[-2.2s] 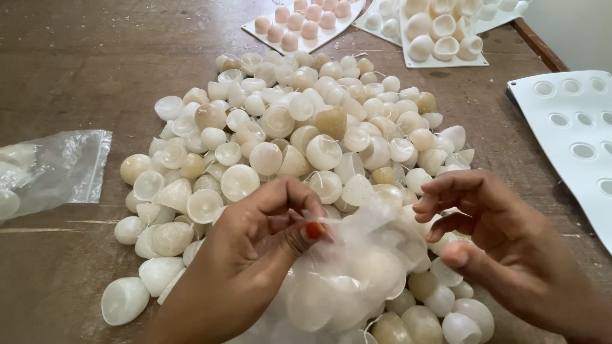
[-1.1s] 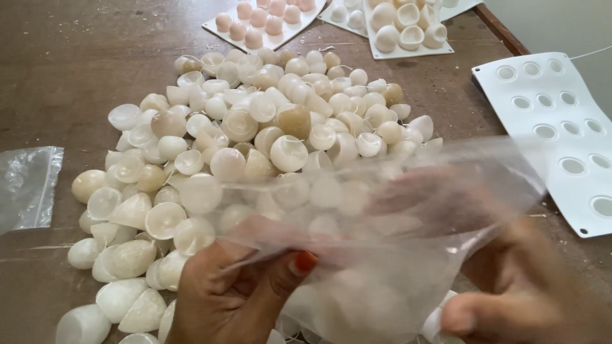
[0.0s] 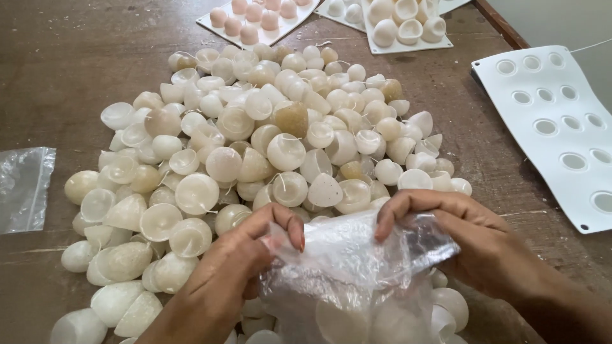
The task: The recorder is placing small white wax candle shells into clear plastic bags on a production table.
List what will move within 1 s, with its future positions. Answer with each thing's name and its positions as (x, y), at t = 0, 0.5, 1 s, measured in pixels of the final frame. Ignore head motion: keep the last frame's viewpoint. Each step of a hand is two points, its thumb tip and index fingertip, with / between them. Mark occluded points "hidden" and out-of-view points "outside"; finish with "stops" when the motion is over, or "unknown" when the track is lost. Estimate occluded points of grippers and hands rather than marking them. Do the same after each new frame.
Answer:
clear plastic bag of wax shells: (354, 282) (342, 276) (350, 281)
left hand: (270, 235)/(294, 247) (285, 258)/(288, 238) (305, 251)/(300, 211)
right hand: (417, 225)/(385, 233) (379, 263)/(366, 240) (386, 242)/(373, 221)

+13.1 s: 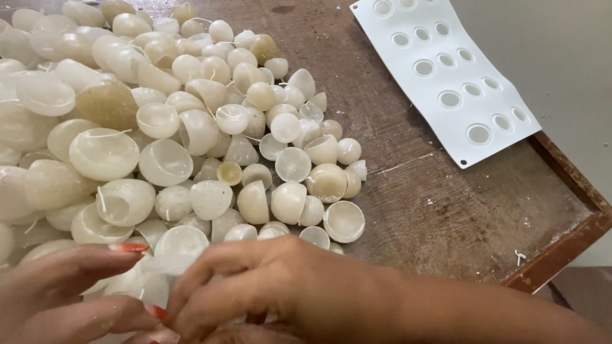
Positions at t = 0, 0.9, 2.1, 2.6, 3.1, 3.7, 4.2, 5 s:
clear zip bag of wax shells: (158, 306) (193, 315) (205, 308) (169, 320) (115, 315) (219, 333) (235, 302) (206, 317)
left hand: (145, 336)/(143, 312) (133, 272)/(150, 279) (138, 290)/(149, 268) unknown
right hand: (219, 342)/(192, 331) (286, 130)/(278, 122) (246, 177)/(244, 171) (215, 330)/(182, 318) (256, 280)/(256, 262) (274, 225)/(285, 151) (242, 267)/(217, 178) (269, 223)/(254, 212)

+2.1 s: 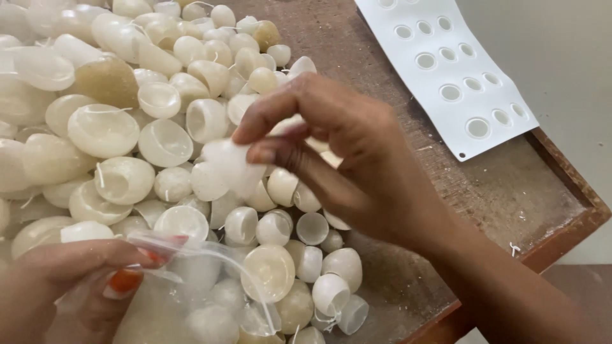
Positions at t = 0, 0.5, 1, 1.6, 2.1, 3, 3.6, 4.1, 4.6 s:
clear zip bag of wax shells: (196, 296) (161, 300) (106, 289) (213, 313) (228, 287) (199, 300) (198, 314) hidden hidden
right hand: (241, 158)/(239, 151) (209, 310)/(175, 299) (253, 255)/(253, 240) (272, 201)/(283, 125) (237, 248)/(211, 159) (265, 204)/(249, 193) (248, 295)/(221, 299) (339, 138)/(321, 136) (331, 112)/(320, 101)

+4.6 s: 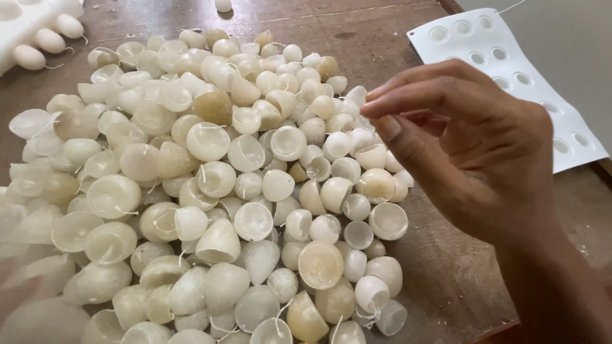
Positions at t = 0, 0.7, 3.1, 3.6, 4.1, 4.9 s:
empty clear zip bag: hidden hidden hidden outside outside (308, 246)
left hand: (64, 314)/(70, 277) (221, 267)/(230, 252) unknown
right hand: (385, 123)/(377, 115) (340, 161)/(335, 145) outside outside outside (332, 213)/(319, 217)

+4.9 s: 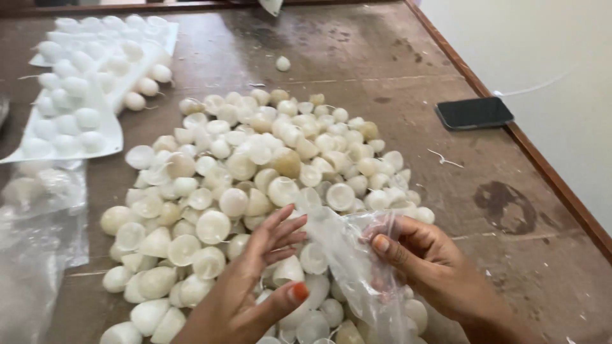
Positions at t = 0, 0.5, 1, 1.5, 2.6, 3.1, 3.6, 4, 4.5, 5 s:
empty clear zip bag: (361, 268) (362, 257) (331, 265) (329, 267) (332, 254) (322, 257) (314, 242) (310, 255) (310, 286) (310, 295)
left hand: (300, 280)/(289, 212) (297, 251)/(293, 206) (275, 240)/(292, 253) (258, 231)/(264, 233) (273, 251)/(264, 245) (240, 270)/(234, 267) (240, 210)/(235, 208) (240, 232)/(237, 230) (278, 247)/(256, 208) (311, 266)/(310, 243)
right hand: (385, 242)/(370, 244) (374, 226)/(359, 213) (378, 239)/(369, 232) (390, 230)/(379, 229) unknown

